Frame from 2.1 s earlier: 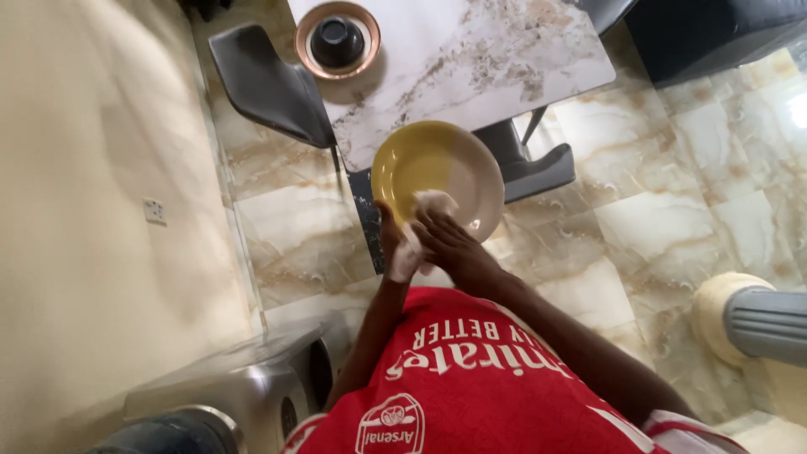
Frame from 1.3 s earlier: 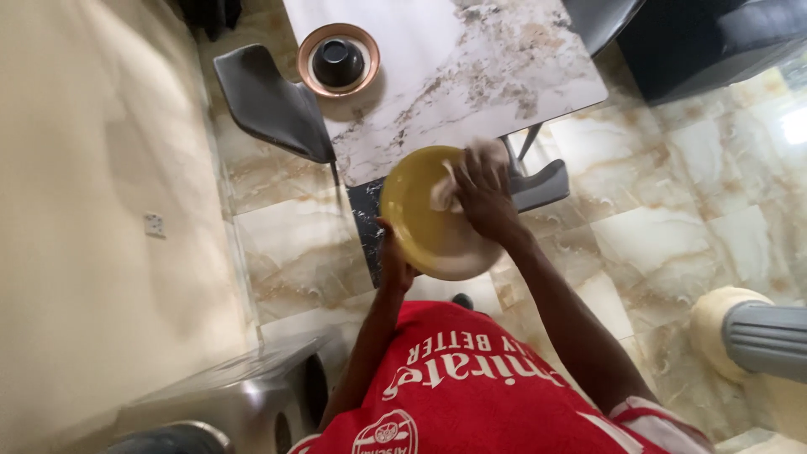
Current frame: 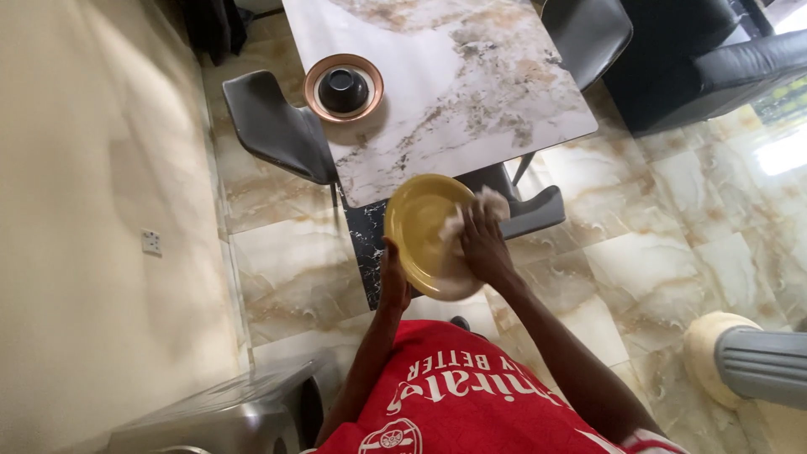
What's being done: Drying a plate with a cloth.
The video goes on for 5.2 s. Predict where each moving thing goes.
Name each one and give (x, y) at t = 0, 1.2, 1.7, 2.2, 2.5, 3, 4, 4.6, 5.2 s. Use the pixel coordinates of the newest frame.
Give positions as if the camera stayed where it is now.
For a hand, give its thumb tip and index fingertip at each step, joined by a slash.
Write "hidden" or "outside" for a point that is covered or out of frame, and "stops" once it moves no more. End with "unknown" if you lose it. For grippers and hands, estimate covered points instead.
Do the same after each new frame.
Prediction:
yellow and white plate: (436, 237) (426, 256) (404, 251) (422, 253) (434, 250) (448, 239) (509, 271) (487, 274) (452, 286)
white cloth: (477, 212) (366, 241) (452, 236) (450, 228) (413, 254) (458, 263) (502, 237) (466, 238) (409, 265)
left hand: (385, 241)/(403, 232) (356, 253)/(384, 249) (361, 249)/(379, 248) (363, 248)/(387, 244) (376, 252)/(400, 249) (399, 249)/(414, 235) (455, 276)/(464, 262) (426, 278)/(441, 262) (380, 285)/(391, 266)
right hand: (458, 241)/(459, 208) (362, 291)/(348, 253) (417, 272)/(422, 242) (429, 256)/(428, 227) (412, 292)/(405, 259) (461, 289)/(446, 270) (503, 273)/(496, 236) (475, 282)/(469, 244) (434, 314)/(428, 279)

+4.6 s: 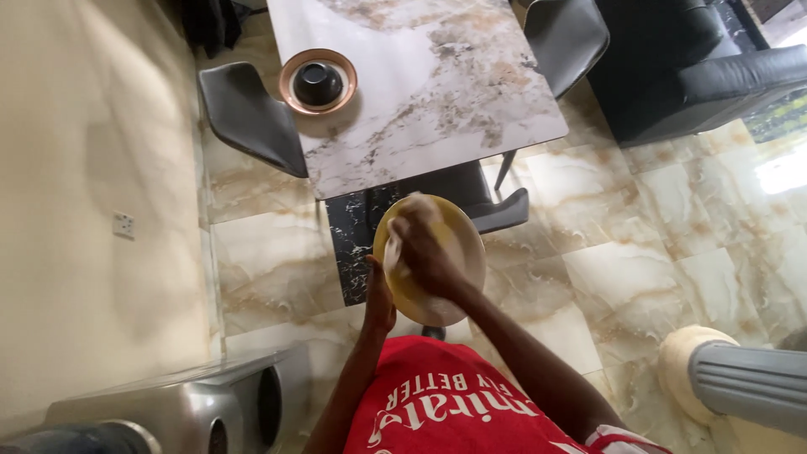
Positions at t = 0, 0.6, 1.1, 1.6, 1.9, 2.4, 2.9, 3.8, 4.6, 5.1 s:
yellow and white plate: (430, 260) (398, 271) (350, 266) (370, 283) (340, 263) (357, 269) (362, 274) (355, 263) (348, 260) (337, 262)
white cloth: (410, 223) (351, 247) (374, 281) (358, 219) (384, 270) (374, 245) (353, 236) (310, 278) (326, 271) (351, 283)
left hand: (367, 259)/(389, 247) (325, 266)/(341, 250) (285, 268)/(317, 259) (309, 268)/(340, 260) (284, 264)/(314, 256) (299, 267)/(327, 258) (305, 271)/(332, 261) (296, 270)/(328, 269) (289, 267)/(319, 257) (279, 261)/(313, 256)
right hand: (417, 266)/(411, 229) (372, 295)/(369, 262) (364, 315)/(365, 280) (338, 266)/(328, 232) (378, 300)/(375, 282) (361, 270)/(361, 244) (355, 280)/(348, 250) (317, 317)/(297, 289) (355, 296)/(353, 266) (349, 312)/(339, 291)

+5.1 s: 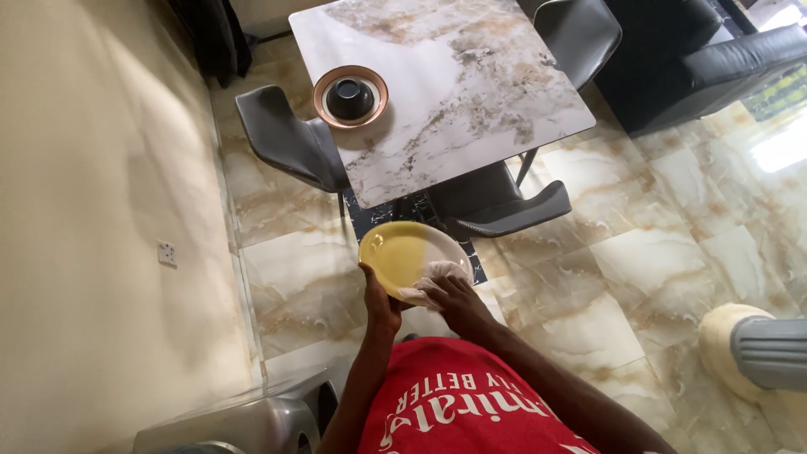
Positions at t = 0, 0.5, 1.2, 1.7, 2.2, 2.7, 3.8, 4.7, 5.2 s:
yellow and white plate: (414, 261) (428, 229) (447, 249) (449, 259) (444, 275) (446, 275) (453, 269) (451, 268) (444, 272)
white cloth: (434, 279) (494, 229) (418, 287) (414, 293) (445, 275) (454, 260) (435, 292) (431, 289) (442, 256)
left hand: (360, 263)/(386, 258) (363, 242)/(376, 233) (403, 262)/(414, 251) (416, 273)/(425, 266) (441, 291)/(446, 280) (445, 294)/(447, 272) (438, 288)/(442, 281) (440, 295)/(440, 282) (437, 299)/(438, 286)
right hand: (434, 309)/(423, 288) (498, 224)/(484, 220) (423, 270)/(420, 262) (414, 264)/(410, 252) (442, 231)/(435, 232) (448, 205)/(445, 225) (421, 243)/(418, 247) (403, 243)/(419, 253) (428, 209)/(439, 229)

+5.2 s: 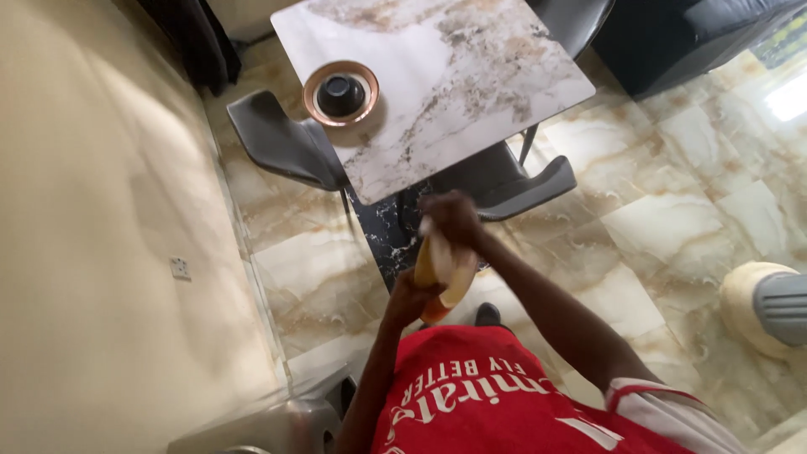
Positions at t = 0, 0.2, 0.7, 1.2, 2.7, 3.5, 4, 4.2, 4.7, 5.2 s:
yellow and white plate: (446, 265) (449, 262) (444, 257) (438, 249) (427, 256) (358, 149) (329, 153) (261, 150) (155, 111) (154, 89)
white cloth: (443, 250) (459, 220) (467, 221) (416, 274) (395, 228) (353, 186) (337, 121) (320, 134) (186, 143) (149, 83)
left hand: (442, 293)/(442, 280) (441, 290)/(439, 278) (423, 281)/(421, 267) (388, 261)/(409, 266) (375, 258)/(404, 258) (317, 173)/(343, 166) (286, 172)/(312, 176) (211, 194)/(236, 187) (129, 126)/(145, 122) (124, 111)/(155, 108)
right hand: (424, 204)/(437, 223) (448, 181)/(454, 204) (458, 188)/(452, 198) (436, 212)/(446, 187) (383, 199)/(377, 182) (344, 170)/(327, 137) (300, 93)/(310, 102) (295, 107)/(303, 125) (173, 130)/(179, 130) (149, 69)/(163, 57)

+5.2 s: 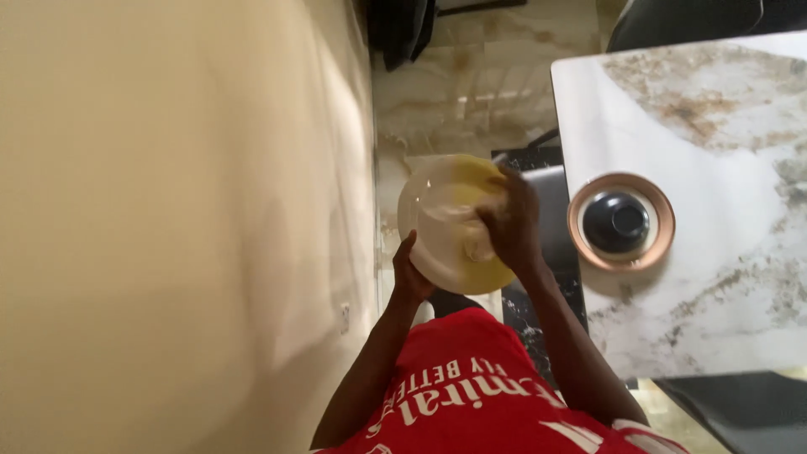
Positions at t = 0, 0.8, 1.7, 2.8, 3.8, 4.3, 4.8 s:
yellow and white plate: (462, 224) (477, 62) outside outside (734, 68) (732, 75) (742, 75)
white cloth: (469, 230) (479, 103) outside (714, 50) (684, 110) (681, 111) (672, 67)
left hand: (411, 233)/(435, 223) (422, 62)/(451, 70) outside outside (768, 48)/(773, 57) (764, 61)/(766, 71) (774, 94)/(773, 114)
right hand: (479, 215)/(496, 197) (476, 110)/(474, 94) outside (704, 30)/(695, 49) (686, 95)/(679, 110) (685, 96)/(677, 111) (684, 56)/(670, 64)

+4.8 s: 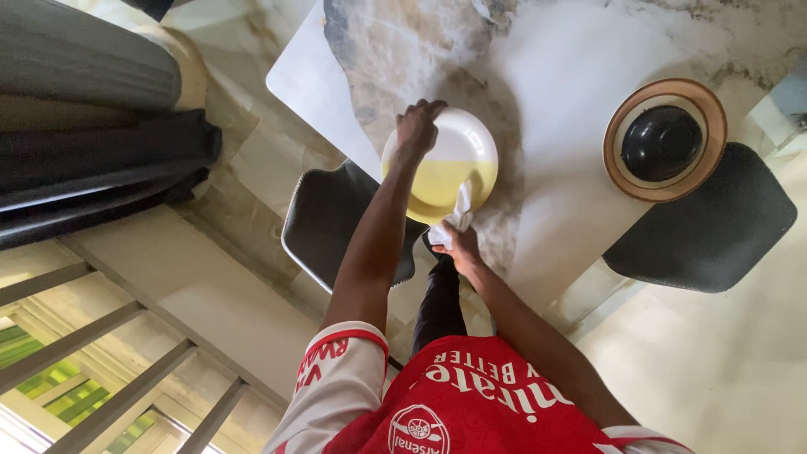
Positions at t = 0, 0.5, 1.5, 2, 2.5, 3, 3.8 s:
yellow and white plate: (440, 165) (442, 160) (431, 157) (422, 160) (437, 172) stops
white cloth: (454, 219) (433, 221) (485, 186) (468, 198) (515, 240) (652, 330) outside
left hand: (427, 121)/(445, 104) (463, 116)/(476, 113) (376, 182)/(360, 169) (379, 187)/(370, 170) (413, 240)/(397, 225) (573, 323)/(569, 303) outside
right hand: (443, 221)/(444, 221) (421, 216)/(414, 218) (475, 195)/(480, 185) (459, 200)/(463, 190) (509, 247)/(509, 233) (666, 333)/(646, 317) outside

